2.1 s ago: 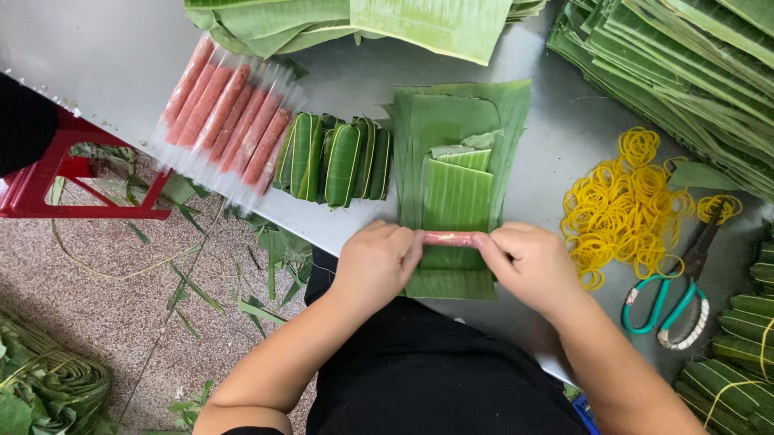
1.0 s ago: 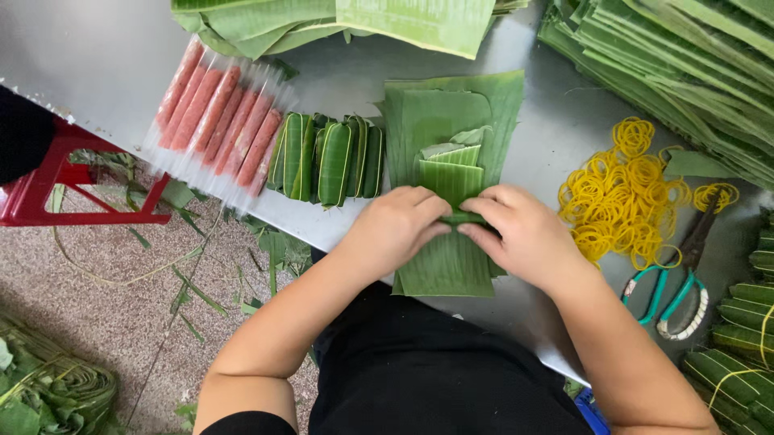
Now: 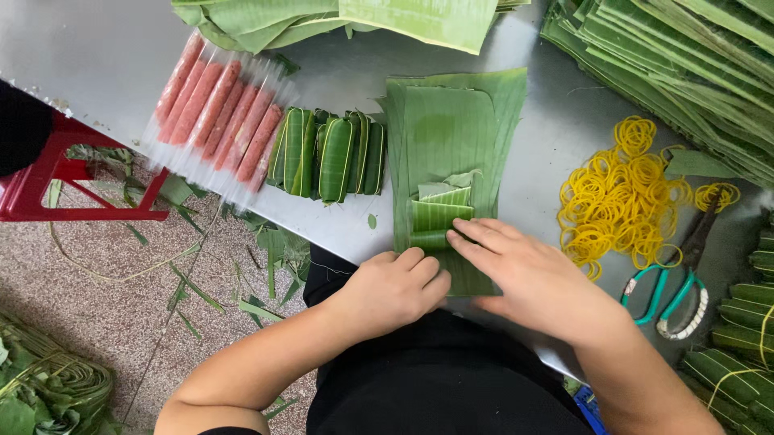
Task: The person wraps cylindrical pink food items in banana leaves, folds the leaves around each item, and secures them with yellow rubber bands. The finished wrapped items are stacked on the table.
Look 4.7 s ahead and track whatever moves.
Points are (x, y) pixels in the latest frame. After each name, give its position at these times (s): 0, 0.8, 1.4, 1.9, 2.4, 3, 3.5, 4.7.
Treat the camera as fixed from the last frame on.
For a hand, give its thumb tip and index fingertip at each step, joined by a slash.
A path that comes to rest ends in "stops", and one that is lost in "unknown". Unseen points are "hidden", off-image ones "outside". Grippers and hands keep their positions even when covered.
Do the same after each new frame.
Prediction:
small folded banana leaf: (441, 220) (445, 217) (449, 217) (451, 217) (458, 208) (459, 192) hidden hidden
green banana leaf wrapper: (445, 175) (455, 175) (453, 171) (448, 177) (446, 181) (452, 174) (456, 165) (448, 244)
left hand: (435, 299)/(432, 282) (399, 271)/(416, 249) (381, 290)/(376, 276) (420, 285)/(438, 262) (446, 220)/(442, 210) (447, 213)/(445, 195) (452, 186)/(451, 165) (458, 269)/(460, 229)
right hand: (477, 297)/(454, 235) (462, 253)/(457, 232) (465, 253)/(464, 233) (467, 258)/(464, 234) (461, 253)/(461, 227) (463, 227)/(460, 202) (465, 194)/(467, 173) (462, 234)/(449, 178)

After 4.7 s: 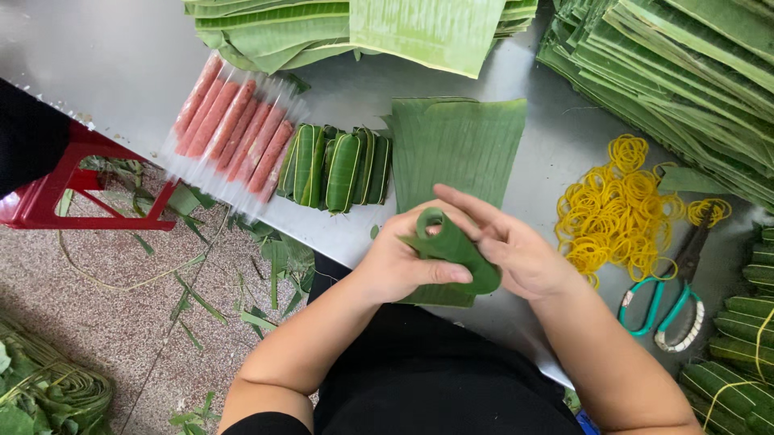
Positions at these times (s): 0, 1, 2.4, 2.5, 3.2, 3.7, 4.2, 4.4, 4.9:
green banana leaf wrapper: (455, 249) (462, 249) (461, 250) (457, 247) (488, 273) (482, 261) (478, 257) (465, 258) (433, 227)
yellow rubber band: hidden hidden hidden hidden hidden hidden (620, 188) (570, 206) (441, 252)
left hand: (465, 273)/(467, 234) (459, 302)/(460, 210) (455, 295)/(476, 224) (458, 307)/(465, 208) (484, 309)/(490, 220) (477, 306)/(478, 207) (480, 310)/(480, 210) (463, 310)/(479, 213) (448, 281)/(430, 183)
right hand: (468, 239)/(455, 185) (473, 291)/(466, 244) (453, 308)/(447, 270) (481, 288)/(479, 239) (499, 235)/(479, 231) (604, 173)/(610, 173) (593, 188)/(595, 184) (504, 240)/(504, 231) (470, 303)/(469, 299)

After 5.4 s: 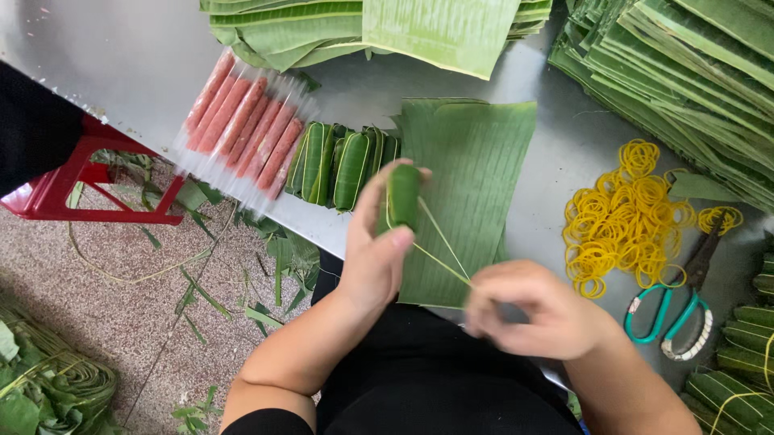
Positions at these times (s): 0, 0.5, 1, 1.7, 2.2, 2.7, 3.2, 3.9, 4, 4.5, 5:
green banana leaf wrapper: (400, 203) (460, 259) (442, 298) (325, 174) hidden hidden hidden hidden hidden hidden hidden
bunch of banana leaf parcels: (341, 166) (341, 166) (341, 166) (344, 170) (365, 177) (430, 217) (506, 198) (455, 232) (456, 222) (454, 232) (406, 275)
yellow rubber band: (438, 248) (481, 285) (467, 298) hidden hidden hidden hidden hidden hidden hidden hidden
left hand: (424, 248)/(414, 176) (470, 308)/(438, 210) (433, 357)/(454, 245) (339, 185)/(288, 123) (370, 219)/(330, 137) (442, 291)/(380, 163) (525, 231)/(495, 109) (471, 303)/(411, 165) (470, 294)/(403, 171) (467, 302)/(406, 172) (421, 302)/(374, 218)
right hand: (496, 328)/(470, 310) (483, 293)/(452, 256) (485, 255)/(456, 253) (370, 186)/(393, 137) (367, 244)/(390, 127) (437, 285)/(467, 159) (515, 243)/(562, 154) (453, 285)/(510, 184) (442, 277)/(513, 181) (444, 289)/(495, 168) (423, 312)/(401, 205)

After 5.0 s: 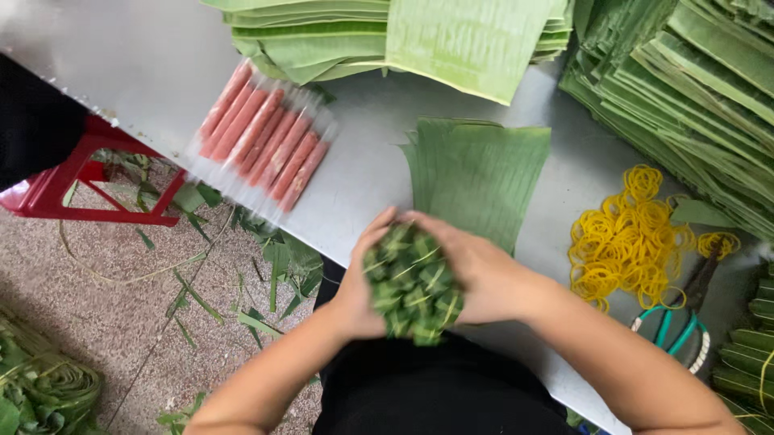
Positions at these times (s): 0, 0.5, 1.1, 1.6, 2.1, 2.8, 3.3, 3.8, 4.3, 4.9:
bunch of banana leaf parcels: (412, 282) (328, 287) (333, 277) (335, 273) (336, 276) (337, 281) (322, 274) (396, 199) (359, 192) (168, 118)
yellow rubber band: hidden hidden hidden (503, 193) (424, 244) (334, 302) (331, 308) hidden hidden (220, 109)
left hand: (426, 309)/(385, 223) (372, 307)/(291, 272) (372, 299)/(285, 259) (372, 300)/(287, 253) (353, 308)/(312, 259) (374, 298)/(294, 271) (379, 305)/(283, 260) (415, 247)/(354, 179) (394, 248)/(313, 188) (222, 157)/(130, 129)
right hand: (427, 320)/(412, 212) (378, 293)/(312, 219) (654, 196)/(663, 195) (518, 205)/(523, 195) (279, 305)/(278, 295) (325, 234)/(326, 231) (389, 258)/(359, 235) (443, 191)/(420, 170) (410, 254)/(400, 232) (468, 251)/(453, 235)

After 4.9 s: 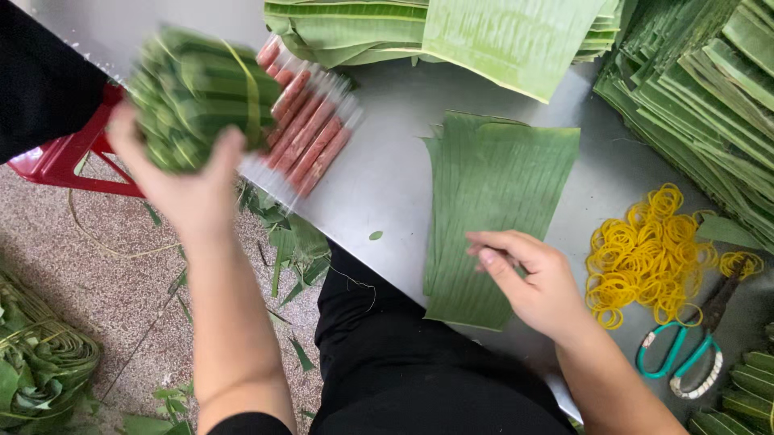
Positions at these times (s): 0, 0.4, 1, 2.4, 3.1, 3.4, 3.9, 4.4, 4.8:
bunch of banana leaf parcels: (200, 99) (219, 10) (225, 15) stops
pale green banana leaf: (507, 41) (507, 41) (464, 90) (489, 173) (342, 181) (172, 175) (416, 201) (459, 279) (473, 297)
yellow rubber band: (250, 94) (248, 74) (244, 41) stops
left hand: (243, 143)/(154, 108) (244, 38)/outside (366, 119)/(410, 115) (470, 250)/(490, 221) (320, 163)/(341, 168) (146, 159)/(174, 158) (434, 223)/(450, 210) (442, 221)/(471, 224) (482, 254)/(498, 255)
right hand: (484, 256)/(469, 238) (496, 238)/(478, 226) (492, 184)/(483, 181) (460, 277)/(546, 198) (474, 301)/(468, 296) (664, 232)/(630, 261) (457, 306)/(450, 261) (494, 306)/(465, 281) (529, 254)/(527, 248)

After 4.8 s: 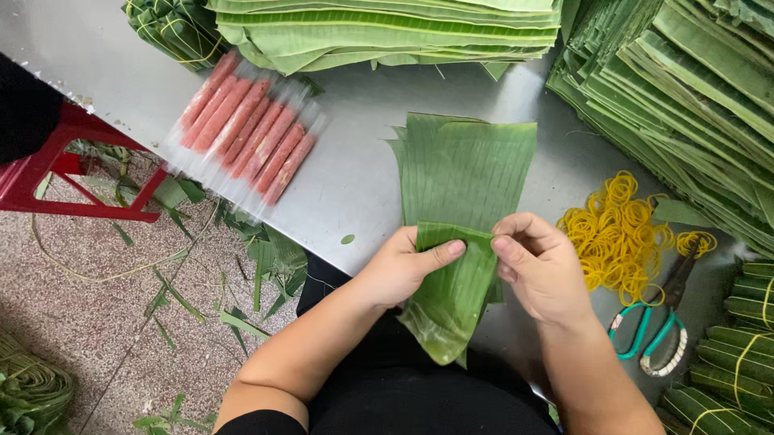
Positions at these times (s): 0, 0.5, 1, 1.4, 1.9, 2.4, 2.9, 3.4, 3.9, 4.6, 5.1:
pale green banana leaf: (450, 288) (389, 223) (513, 236) (461, 215) (460, 216) (458, 215) (463, 222) (470, 212) (467, 207) (464, 183) (442, 246)
pink sausage in clear plastic: (290, 168) (290, 168) (290, 168) (290, 168) (299, 156) (394, 225) (465, 251) (478, 245) hidden hidden hidden
left hand: (456, 245)/(472, 245) (368, 204)/(372, 181) (462, 308)/(460, 254) (438, 315)/(442, 269) (309, 166)/(289, 147) (402, 227)/(395, 204) (423, 244)/(412, 246) (440, 274)/(447, 244) (452, 253)/(450, 233) (446, 239)/(445, 224) (432, 313)/(438, 292)
right hand: (502, 241)/(500, 236) (581, 274)/(576, 236) (562, 235)/(562, 212) (457, 271)/(439, 242) (449, 280)/(435, 244) (435, 282)/(441, 231) (487, 258)/(494, 276) (477, 282)/(471, 249) (472, 254)/(475, 231) (480, 215)/(473, 189) (456, 274)/(451, 249)

